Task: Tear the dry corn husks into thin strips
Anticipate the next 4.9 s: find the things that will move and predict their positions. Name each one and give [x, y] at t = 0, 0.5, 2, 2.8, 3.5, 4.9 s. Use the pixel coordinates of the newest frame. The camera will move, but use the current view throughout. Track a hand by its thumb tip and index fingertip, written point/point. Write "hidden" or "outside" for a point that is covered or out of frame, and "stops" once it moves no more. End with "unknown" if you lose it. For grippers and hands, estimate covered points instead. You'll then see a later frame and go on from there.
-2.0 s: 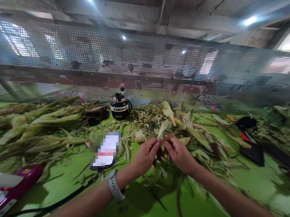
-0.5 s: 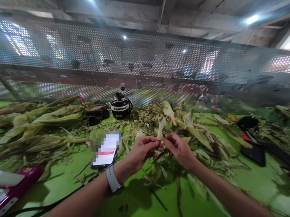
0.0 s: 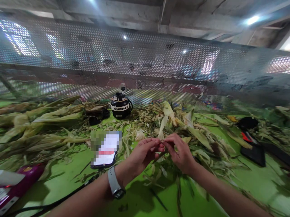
left hand: [161, 142]/[160, 143] [165, 146]/[162, 146] [166, 145]/[163, 149] [162, 141]/[159, 145] [166, 147]/[162, 152] [164, 145]/[163, 146]
right hand: [165, 144]/[163, 143] [166, 143]/[167, 133] [168, 138]/[168, 142] [173, 133]/[174, 140] [171, 137]/[172, 143] [165, 141]/[165, 144]

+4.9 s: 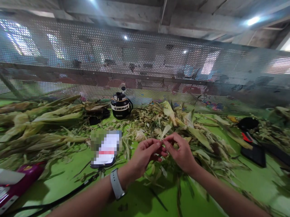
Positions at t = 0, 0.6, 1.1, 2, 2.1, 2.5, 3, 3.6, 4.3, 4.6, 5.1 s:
pale corn husk piece: [165, 133] [165, 144] [163, 144] [163, 139] [162, 140] [164, 141] [160, 136] [162, 137] [164, 137] [163, 138] [162, 144]
left hand: [163, 144]/[162, 146] [165, 143]/[162, 148] [161, 143]/[159, 142] [160, 142]/[160, 144] [159, 141]/[159, 145] [159, 141]/[157, 145] [156, 138]/[152, 142] [161, 143]/[158, 145] [162, 143]/[161, 144] [160, 141]/[159, 143] [168, 149]/[163, 147]
right hand: [165, 141]/[165, 143] [166, 143]/[163, 143] [164, 143]/[162, 143] [161, 145]/[161, 144] [162, 144]/[162, 143] [162, 143]/[163, 146] [168, 137]/[169, 141] [162, 146]/[159, 145] [165, 144]/[161, 145] [164, 145]/[162, 146] [164, 147]/[167, 156]

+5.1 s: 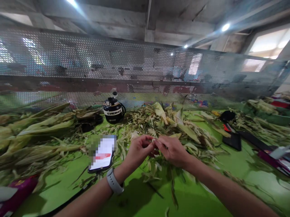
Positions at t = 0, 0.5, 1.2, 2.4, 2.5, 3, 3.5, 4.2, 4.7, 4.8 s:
pale corn husk piece: [155, 140] [152, 141] [153, 142] [152, 133] [152, 133] [153, 131] [152, 132] [160, 138] [153, 133] [153, 133]
left hand: [159, 143]/[155, 143] [153, 140]/[151, 142] [152, 141]/[152, 142] [154, 139]/[150, 140] [154, 139]/[151, 140] [153, 139]/[151, 138] [154, 141]/[153, 137] [154, 146]/[159, 142] [155, 139]/[154, 142] [156, 140]/[155, 141]
right hand: [156, 142]/[159, 150] [156, 142]/[159, 149] [157, 142]/[160, 149] [155, 143]/[153, 142] [155, 141]/[155, 141] [156, 140]/[154, 140] [156, 140]/[156, 143] [157, 140]/[162, 146] [156, 140]/[158, 144] [157, 140]/[159, 145]

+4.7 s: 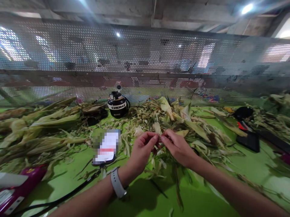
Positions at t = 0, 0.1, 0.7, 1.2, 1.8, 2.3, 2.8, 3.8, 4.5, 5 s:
pale corn husk piece: [158, 130] [157, 129] [160, 133] [159, 133] [163, 134] [162, 136] [160, 134] [157, 132] [151, 137] [149, 134]
black-handled scissors: hidden hidden hidden hidden hidden hidden hidden [187, 148] [187, 147] [170, 152]
left hand: [160, 136]/[158, 139] [161, 137]/[159, 138] [163, 142]/[161, 142] [161, 138]/[159, 139] [163, 139]/[161, 142] [162, 139]/[160, 140] [160, 137]/[159, 139] [154, 137]/[153, 138] [147, 142]/[149, 143] [147, 139]/[147, 142]
right hand: [161, 137]/[163, 142] [162, 137]/[163, 142] [163, 138]/[165, 143] [162, 138]/[163, 143] [166, 140]/[166, 142] [163, 137]/[166, 143] [162, 138]/[164, 142] [194, 153]/[195, 149] [188, 154]/[191, 151] [166, 163]/[168, 154]

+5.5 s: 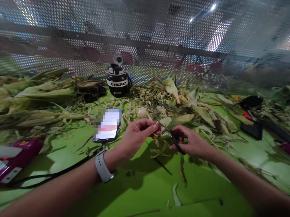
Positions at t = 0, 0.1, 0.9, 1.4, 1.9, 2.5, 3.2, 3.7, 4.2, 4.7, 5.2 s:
pale corn husk piece: [164, 122] [164, 122] [155, 121] [160, 125] [161, 128] [174, 123] [166, 133] [165, 134] [165, 140] [165, 140] [165, 138]
black-handled scissors: [173, 139] [173, 138] [186, 126] stops
small bundle of thin husk strips: [160, 149] [160, 149] [160, 149] [160, 149] [160, 149] [165, 152] [160, 130] [162, 132] [162, 138] stops
left hand: [159, 127]/[159, 128] [159, 127]/[159, 128] [155, 122]/[156, 125] [160, 128]/[160, 129] [161, 130]/[161, 129] [166, 167]/[165, 153] [164, 134]/[163, 128] [163, 133]/[164, 133] [163, 134]/[163, 141] [164, 141]/[165, 145] [164, 139]/[165, 141]
right hand: [171, 146]/[173, 139] [170, 146]/[173, 139] [191, 130]/[191, 126] [184, 127]/[181, 130] [162, 131]/[161, 135] [176, 124]/[175, 129] [166, 135]/[166, 140] [164, 136]/[165, 141] [165, 143]/[168, 147] [165, 143]/[168, 148] [165, 140]/[168, 144]

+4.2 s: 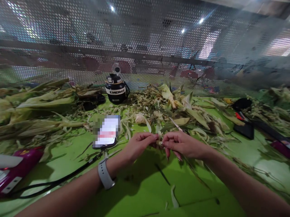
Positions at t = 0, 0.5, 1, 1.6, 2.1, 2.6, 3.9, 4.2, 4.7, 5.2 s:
pale corn husk piece: [161, 143] [162, 143] [162, 141] [160, 136] [160, 135] [161, 134] [161, 136] [161, 136] [160, 136] [158, 148]
small bundle of thin husk strips: [159, 141] [160, 142] [160, 142] [161, 143] [161, 141] [160, 140] [160, 139] [159, 139] [159, 140] [154, 148]
left hand: [159, 137]/[160, 144] [160, 143]/[162, 147] [160, 142]/[162, 143] [161, 142]/[162, 143] [159, 138]/[161, 136] [161, 140]/[162, 140] [163, 141]/[158, 148] [162, 140]/[156, 148] [159, 139]/[153, 145] [158, 150]/[153, 154]
right hand: [161, 145]/[165, 149] [161, 145]/[164, 150] [161, 142]/[165, 146] [162, 136]/[163, 138] [168, 142]/[161, 139] [163, 144]/[159, 136] [164, 136]/[163, 138] [164, 136]/[163, 138] [162, 133]/[163, 134] [159, 150]/[164, 159]

